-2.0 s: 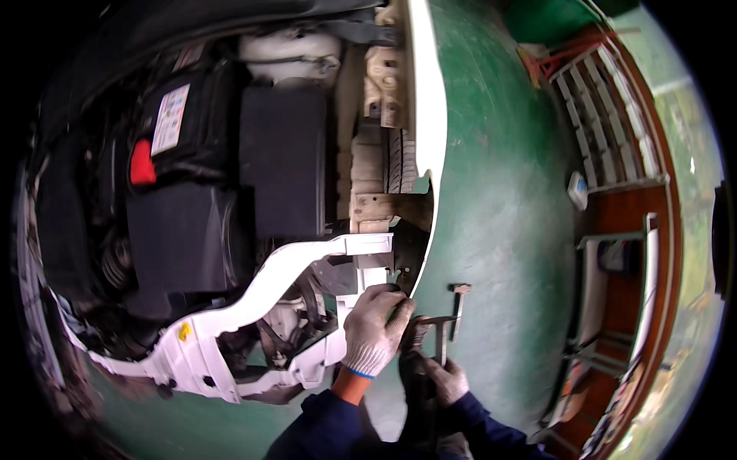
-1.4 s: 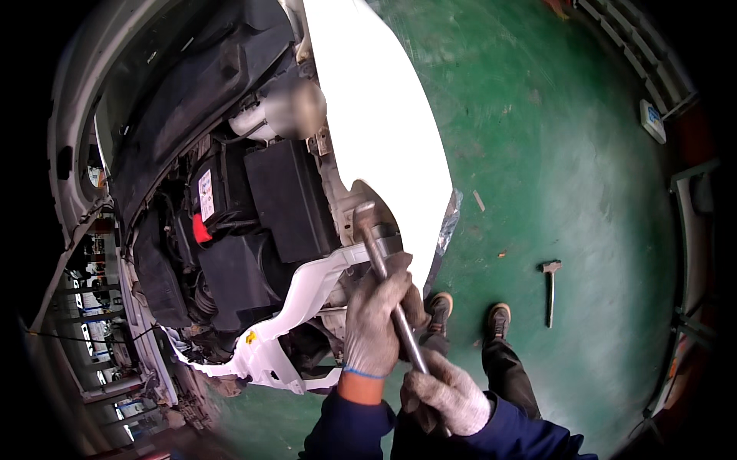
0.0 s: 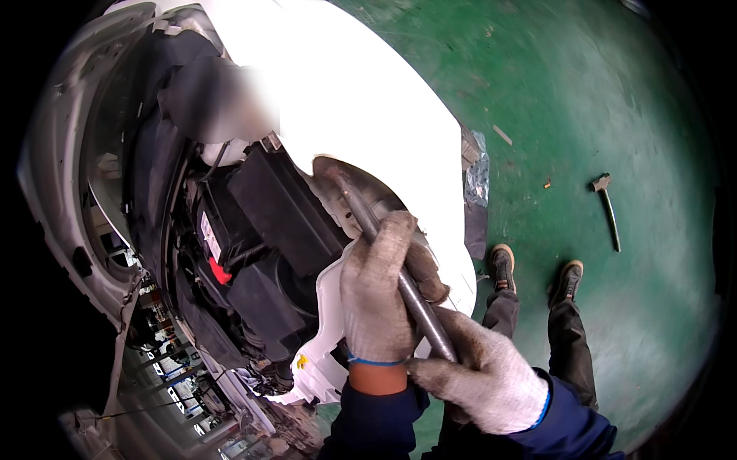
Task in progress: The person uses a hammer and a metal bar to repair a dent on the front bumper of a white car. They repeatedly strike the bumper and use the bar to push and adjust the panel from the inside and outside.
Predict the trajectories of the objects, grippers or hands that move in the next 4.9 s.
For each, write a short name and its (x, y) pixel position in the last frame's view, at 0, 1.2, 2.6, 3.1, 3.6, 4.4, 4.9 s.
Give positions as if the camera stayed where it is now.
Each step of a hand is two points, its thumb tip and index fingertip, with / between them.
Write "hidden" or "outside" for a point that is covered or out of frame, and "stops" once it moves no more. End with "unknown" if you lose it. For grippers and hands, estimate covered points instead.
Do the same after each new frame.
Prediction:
long-handled steel pick hammer: (403, 285) (427, 258) (447, 207) (435, 186) (421, 172) (394, 172) (479, 225)
left hand: (396, 214)/(415, 231) (429, 208)/(447, 222) (398, 160)/(434, 165) (382, 151)/(427, 139) (367, 129)/(409, 125) (368, 119)/(404, 119) (389, 219)/(388, 231)
right hand: (411, 367)/(405, 323) (492, 385)/(485, 342) (545, 344)/(560, 315) (556, 316)/(579, 290) (545, 276)/(572, 258) (516, 316)/(564, 321) (548, 399)/(570, 367)

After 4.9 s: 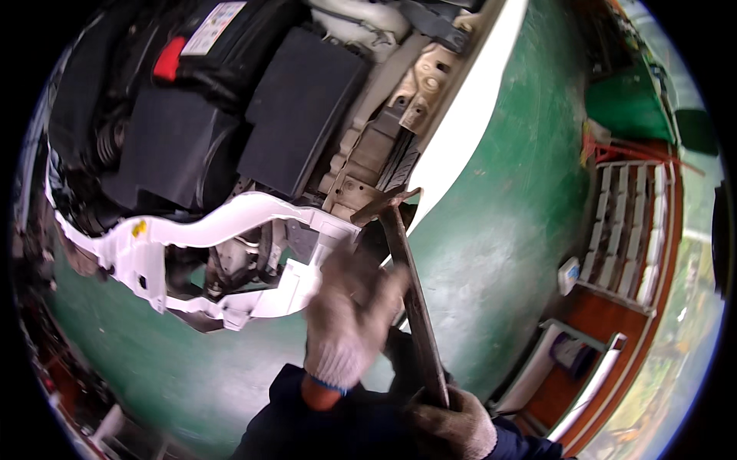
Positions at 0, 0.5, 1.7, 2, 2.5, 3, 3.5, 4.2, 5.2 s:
long-handled steel pick hammer: (416, 301) (408, 310) (383, 321) (396, 318) (396, 310) (384, 318) (382, 297) (383, 302) (383, 274)
left hand: (404, 263)/(368, 247) (412, 215)/(391, 214) (393, 187)/(371, 182) (391, 188)/(378, 184) (399, 191)/(380, 188) (409, 179)/(390, 176) (374, 194)/(369, 193) (386, 197)/(360, 186) (414, 196)/(387, 159)
right hand: (410, 413)/(403, 402) (417, 425)/(391, 405) (401, 428)/(363, 399) (426, 426)/(384, 393) (420, 405)/(375, 392) (383, 408)/(364, 406) (398, 409)/(379, 409) (394, 408)/(368, 410) (373, 412)/(347, 416)

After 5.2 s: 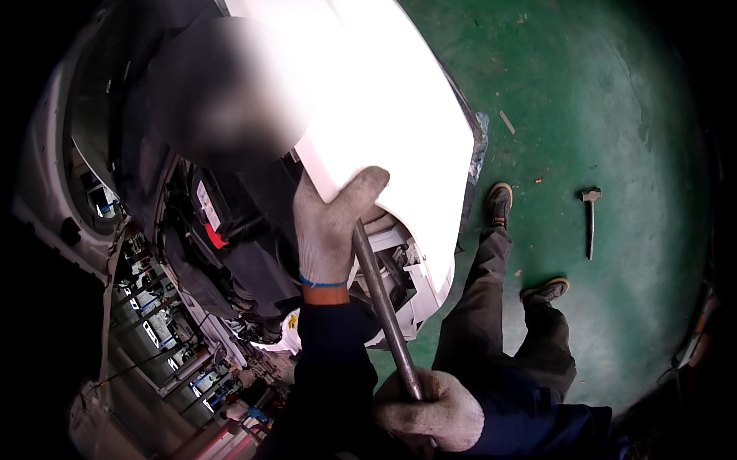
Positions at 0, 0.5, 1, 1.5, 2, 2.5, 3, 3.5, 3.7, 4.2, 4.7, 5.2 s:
long-handled steel pick hammer: (377, 292) (383, 299) (374, 318) (382, 323) (366, 281) (387, 310) (388, 302) (397, 292) (377, 310) (401, 348) (400, 312) (409, 292)
left hand: (382, 181)/(356, 162) (384, 211)/(362, 193) (381, 199)/(363, 193) (388, 202)/(373, 184) (389, 180)/(371, 156) (397, 226)/(373, 202) (389, 208)/(365, 207) (391, 192)/(376, 182) (384, 213)/(368, 194) (415, 251)/(397, 219) (375, 220)/(358, 210) (383, 209)/(358, 195)
right hand: (394, 421)/(390, 422) (379, 410)/(381, 404) (353, 404)/(350, 395) (353, 427)/(352, 420) (359, 412)/(359, 413) (388, 433)/(389, 425) (397, 432)/(398, 419) (397, 437)/(400, 418) (380, 450)/(388, 430) outside/(389, 443) (439, 427)/(412, 406) (442, 411)/(425, 385)

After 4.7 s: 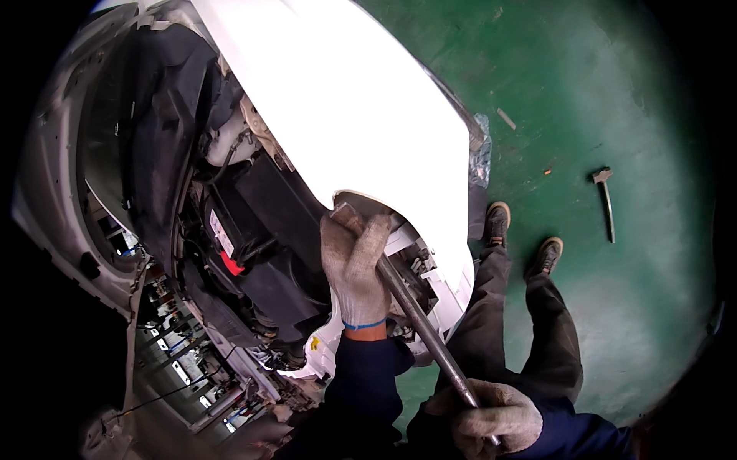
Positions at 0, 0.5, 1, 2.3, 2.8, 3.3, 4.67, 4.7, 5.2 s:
long-handled steel pick hammer: (412, 308) (419, 287) (419, 280) (421, 268) (427, 277) (426, 311) (389, 299) (389, 295) (413, 348)
left hand: (377, 219)/(360, 213) (383, 206)/(358, 197) (371, 199)/(350, 188) (387, 180)/(359, 171) (401, 201)/(361, 184) (398, 233)/(356, 213) (394, 209)/(387, 186) (396, 203)/(392, 183) (420, 286)/(376, 230)
right hand: (467, 430)/(437, 411) (470, 413)/(450, 388) (469, 406)/(458, 379) (461, 392)/(458, 375) (464, 413)/(468, 393) (456, 408)/(454, 382) (369, 425)/(380, 406) (371, 420)/(382, 401) outside/(412, 454)

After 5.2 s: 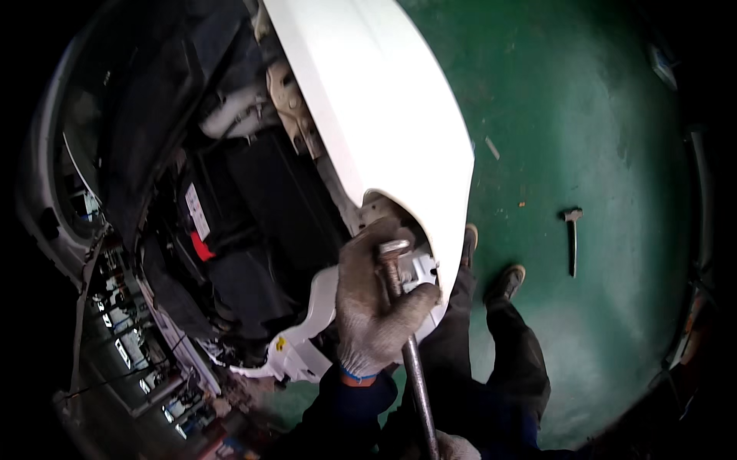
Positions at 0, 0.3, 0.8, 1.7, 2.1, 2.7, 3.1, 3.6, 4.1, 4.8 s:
long-handled steel pick hammer: (411, 354) (431, 342) (539, 289) (550, 271) (522, 287) (437, 286) (439, 267) (431, 268) (431, 264) (433, 275)
left hand: (425, 294)/(384, 233) (400, 284)/(374, 234) (339, 180)/(347, 177) (310, 213)/(345, 199) (300, 211)/(335, 185) (391, 220)/(375, 205) (396, 210)/(379, 193) (383, 223)/(360, 201) (365, 209)/(331, 191) (406, 206)/(353, 197)
right hand: outside (435, 421)/(436, 406) (499, 385)/(499, 373) (511, 372)/(511, 356) (502, 381)/(501, 364) (488, 396)/(468, 345) (494, 376)/(470, 329) (516, 353)/(473, 320) (505, 335)/(471, 318) (501, 365)/(485, 343)

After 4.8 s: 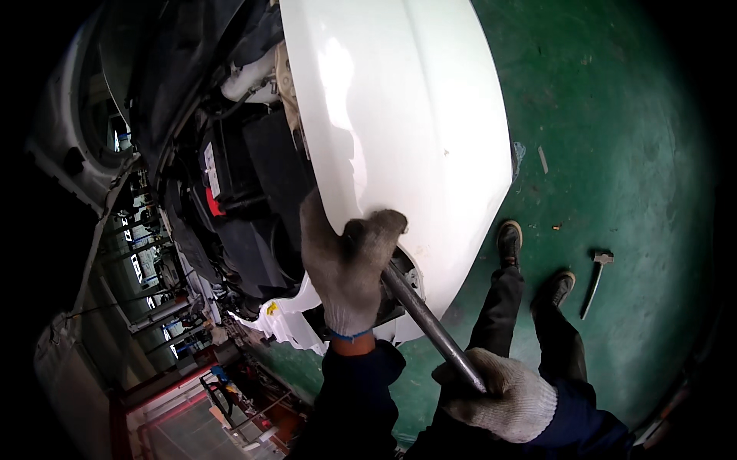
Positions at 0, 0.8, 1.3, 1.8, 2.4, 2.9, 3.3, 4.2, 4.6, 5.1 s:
long-handled steel pick hammer: (419, 310) (408, 322) (405, 313) (412, 329) (426, 329) (429, 331) (425, 331) (426, 329) stops
left hand: (410, 232)/(361, 201) (392, 231)/(354, 204) (396, 225)/(360, 200) (404, 245)/(361, 222) (407, 208)/(382, 209) (402, 201)/(380, 205) (408, 208)/(381, 209) (403, 205)/(368, 206) (398, 203)/(366, 195) (392, 196)/(371, 191)
right hand: (453, 416)/(452, 385) (432, 432)/(429, 410) (435, 434)/(432, 414) (448, 454)/(442, 435) (454, 443)/(459, 425) (456, 445)/(463, 429) (455, 453)/(459, 433) (460, 439)/(451, 395) (461, 435)/(463, 411) (460, 432)/(462, 419)

